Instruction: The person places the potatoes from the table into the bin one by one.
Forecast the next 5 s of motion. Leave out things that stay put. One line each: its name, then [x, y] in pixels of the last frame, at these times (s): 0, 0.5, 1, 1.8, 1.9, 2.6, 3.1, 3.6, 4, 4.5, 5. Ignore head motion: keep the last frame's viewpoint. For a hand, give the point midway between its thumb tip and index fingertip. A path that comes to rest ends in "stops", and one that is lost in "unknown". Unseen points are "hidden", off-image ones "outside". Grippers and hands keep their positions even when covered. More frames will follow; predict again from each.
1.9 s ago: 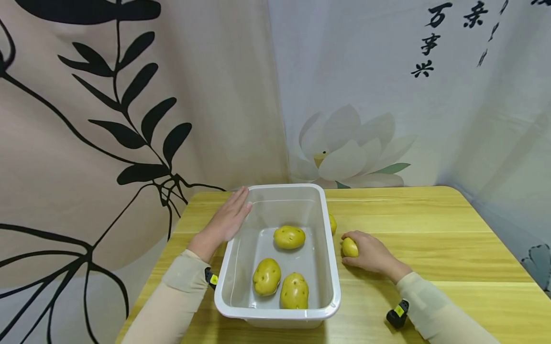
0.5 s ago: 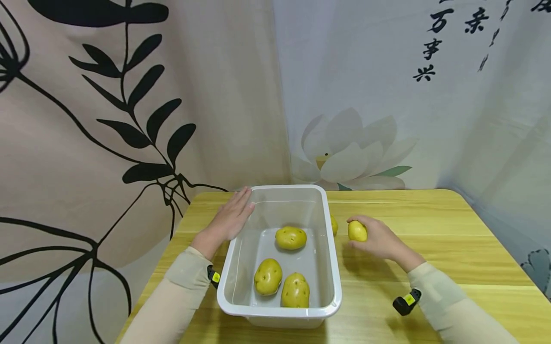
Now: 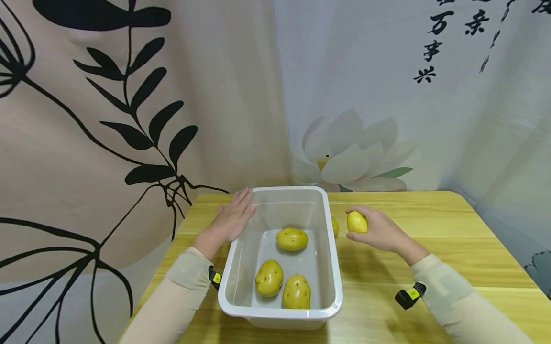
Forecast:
yellow potato: [357, 223] [355, 214] [349, 205] [319, 200] [317, 200] [292, 202] [283, 203] [277, 206] [271, 219] [269, 233] [267, 246]
right hand: [341, 223] [339, 215] [332, 207] [303, 204] [300, 204] [279, 208] [270, 208] [263, 212] [258, 225] [256, 239] [256, 255]

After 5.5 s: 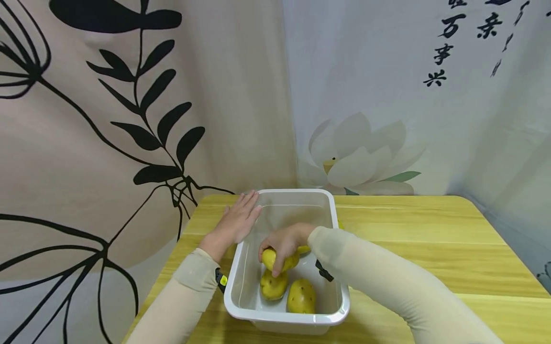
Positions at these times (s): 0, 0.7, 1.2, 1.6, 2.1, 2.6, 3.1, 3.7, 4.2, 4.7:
yellow potato: [276, 259] [300, 271] stops
right hand: [262, 268] [262, 266] [260, 264] [260, 262] [262, 259] [264, 256] [268, 253] [283, 246] [308, 227] [334, 211]

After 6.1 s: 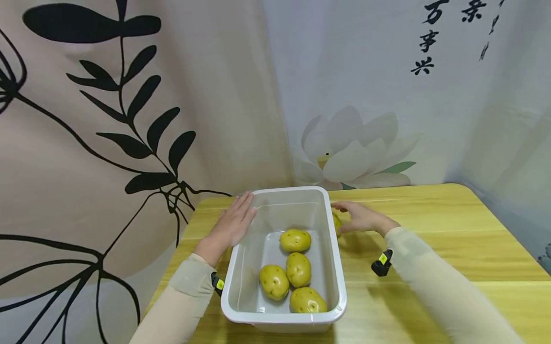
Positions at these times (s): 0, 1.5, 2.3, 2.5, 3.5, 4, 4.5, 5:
yellow potato: [337, 223] [344, 227] [365, 235] [362, 235] [356, 234] [356, 233] [356, 230] [356, 220]
right hand: [328, 218] [336, 226] [355, 234] [351, 234] [343, 235] [343, 234] [343, 231] [341, 219]

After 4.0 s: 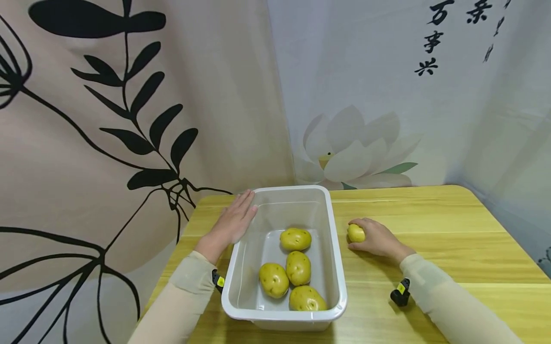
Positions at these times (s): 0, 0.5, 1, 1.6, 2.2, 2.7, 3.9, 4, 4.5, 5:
yellow potato: [356, 233] [356, 230] [356, 220] [354, 202] [345, 190] [328, 187] [285, 191] [283, 192] [275, 196] [268, 206]
right hand: [344, 234] [344, 231] [342, 219] [339, 203] [328, 193] [312, 191] [273, 196] [271, 196] [264, 199] [257, 210]

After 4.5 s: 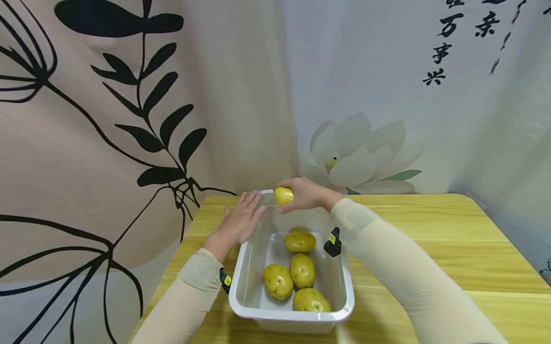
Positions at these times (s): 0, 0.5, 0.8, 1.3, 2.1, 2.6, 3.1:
yellow potato: [284, 197] [276, 207] [275, 214] [275, 232] [279, 255] stops
right hand: [272, 200] [264, 211] [262, 218] [262, 238] [262, 254] [263, 249] unknown

